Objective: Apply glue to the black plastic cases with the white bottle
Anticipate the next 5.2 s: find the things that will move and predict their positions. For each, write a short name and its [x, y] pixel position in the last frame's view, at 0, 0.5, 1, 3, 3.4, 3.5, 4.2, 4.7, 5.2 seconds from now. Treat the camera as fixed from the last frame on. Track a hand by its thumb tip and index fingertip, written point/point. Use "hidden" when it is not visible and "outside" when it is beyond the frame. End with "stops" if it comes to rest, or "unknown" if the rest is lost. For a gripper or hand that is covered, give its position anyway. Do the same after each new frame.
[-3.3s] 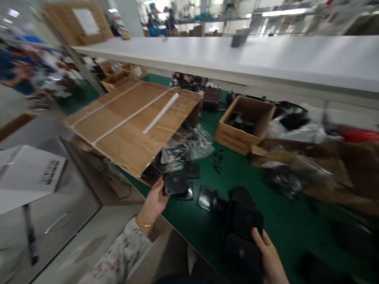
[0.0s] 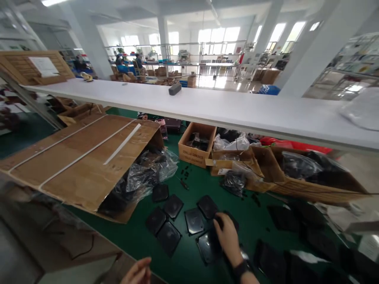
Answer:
white glue bottle: hidden hidden hidden hidden hidden [239, 222] [249, 250] [239, 243] [231, 237]
black plastic case: hidden [242, 256] [242, 256] hidden [171, 282] [169, 261] [186, 275] outside outside
right hand: [215, 219]/[215, 215] [187, 191]/[187, 197] [308, 264]/[332, 276] unknown

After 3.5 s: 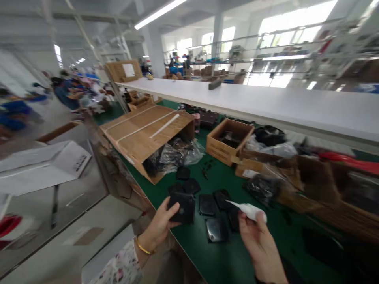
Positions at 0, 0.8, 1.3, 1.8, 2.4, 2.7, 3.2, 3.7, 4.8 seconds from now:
white glue bottle: [251, 211] [250, 224] [244, 222] [239, 220] [237, 219] [240, 218] [243, 218] [235, 211] [237, 216]
black plastic case: [182, 208] [192, 220] [183, 220] [182, 219] [185, 216] [185, 215] [185, 214] stops
left hand: [181, 207]/[182, 200] [189, 217]/[186, 204] [174, 224]/[178, 205] [174, 217]/[175, 205] [180, 214]/[177, 200] [181, 214]/[177, 199] [181, 213]/[177, 198] [182, 213]/[177, 195] [183, 211]/[178, 194]
right hand: [260, 210]/[257, 211] [252, 217]/[251, 216] unknown

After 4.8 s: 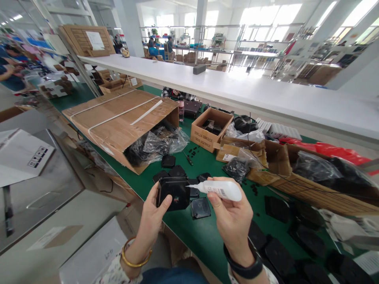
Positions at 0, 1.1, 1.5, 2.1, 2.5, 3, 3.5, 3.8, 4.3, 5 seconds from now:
white glue bottle: [221, 189] [220, 194] [217, 206] [201, 245] [240, 218] [246, 210] [232, 207] [245, 204] [225, 251] [288, 229]
black plastic case: [174, 193] [173, 191] [177, 193] [178, 199] [181, 204] [182, 208] [184, 212] [182, 209] [191, 203] [211, 226]
left hand: [171, 193]/[164, 178] [168, 192]/[160, 179] [168, 194]/[162, 178] [170, 196]/[169, 185] [174, 200]/[174, 189] [179, 205]/[176, 189] [181, 208]/[178, 192] [183, 204]/[181, 192] [196, 200]/[189, 188] [215, 217]/[212, 212]
right hand: [209, 192]/[214, 182] [206, 196]/[210, 183] [201, 206]/[204, 193] [192, 228]/[197, 226] [225, 217]/[234, 205] [233, 212]/[237, 199] [219, 213]/[220, 205] [233, 208]/[235, 197] [229, 247]/[219, 237] [289, 229]/[282, 226]

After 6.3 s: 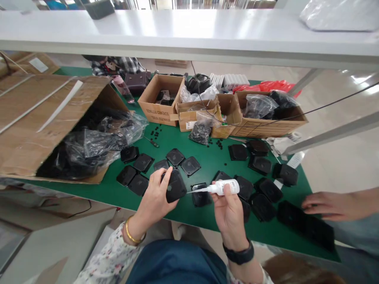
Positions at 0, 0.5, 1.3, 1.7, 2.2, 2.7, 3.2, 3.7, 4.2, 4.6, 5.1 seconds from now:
white glue bottle: [224, 187] [220, 188] [208, 192] [204, 192] [201, 198] [176, 244] [209, 226] [207, 204] [196, 198] [220, 185] [262, 199]
black plastic case: [174, 185] [171, 187] [167, 187] [165, 186] [166, 186] [163, 185] [165, 189] [165, 198] [167, 200] [177, 194] [185, 195]
left hand: [175, 194]/[172, 168] [171, 196]/[167, 170] [168, 194]/[164, 168] [167, 194]/[161, 168] [168, 193]/[160, 167] [167, 195]/[156, 167] [170, 204]/[159, 170] [168, 213]/[161, 176] [168, 215]/[165, 178] [175, 207]/[176, 176] [186, 171]/[198, 162]
right hand: [226, 184]/[224, 182] [219, 185]/[218, 182] [194, 195]/[200, 183] [190, 195]/[195, 185] [187, 200]/[191, 192] [173, 233]/[169, 225] [195, 226]/[205, 212] [195, 213]/[198, 196] [185, 213]/[186, 198] [219, 186]/[218, 180] [268, 197]/[265, 195]

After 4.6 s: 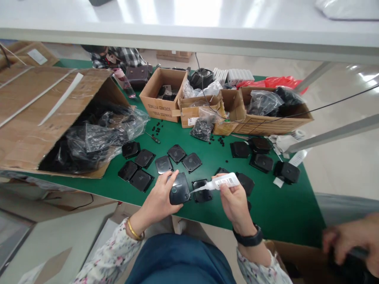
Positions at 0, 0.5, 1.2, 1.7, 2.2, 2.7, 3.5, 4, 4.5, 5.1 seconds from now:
white glue bottle: [223, 181] [264, 196] [242, 177] [242, 174] [243, 176] [236, 177] [224, 195] [207, 219] [206, 217] [247, 202]
black plastic case: [179, 189] [187, 192] stops
black plastic case: [192, 163] [195, 161] [195, 164] [194, 164] [193, 165] [190, 165] [186, 168] [183, 168] [186, 169] [184, 175]
left hand: [177, 203]/[179, 172] [188, 167]/[200, 158] [193, 174]/[192, 149] [191, 172]/[191, 148] [191, 173]/[191, 148] [190, 173]/[188, 148] [185, 175]/[182, 151] [186, 180]/[177, 152] [187, 179]/[179, 151] [185, 189]/[180, 157]
right hand: [222, 182]/[221, 176] [270, 195]/[267, 193] [246, 173]/[243, 172] [243, 171]/[240, 170] [238, 174]/[238, 170] [221, 178]/[227, 170] [209, 191]/[214, 181] [201, 209]/[201, 202] [200, 209]/[201, 200] [231, 200]/[236, 188]

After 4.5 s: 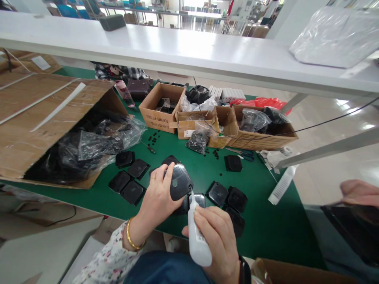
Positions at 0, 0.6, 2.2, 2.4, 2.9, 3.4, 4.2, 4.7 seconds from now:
white glue bottle: [198, 234] [237, 219] [272, 221] [262, 216] [246, 214] [244, 230] [226, 255] [224, 268]
black plastic case: [180, 182] [178, 189] [200, 181] stops
black plastic case: [171, 161] [171, 161] [195, 176] [197, 189] [179, 192] [173, 196] [163, 201] [164, 203]
left hand: [181, 192]/[174, 164] [179, 204]/[175, 170] [198, 185]/[196, 159] [198, 197]/[201, 168] [178, 203]/[176, 173] [172, 209]/[169, 177] [165, 214]/[154, 183] [167, 216]/[155, 185]
right hand: [193, 226]/[194, 216] [222, 217]/[227, 205] [290, 228]/[275, 217] [275, 216]/[265, 210] [247, 212]/[241, 205] [234, 228]/[235, 214] [202, 248]/[209, 235] [196, 261]/[206, 248]

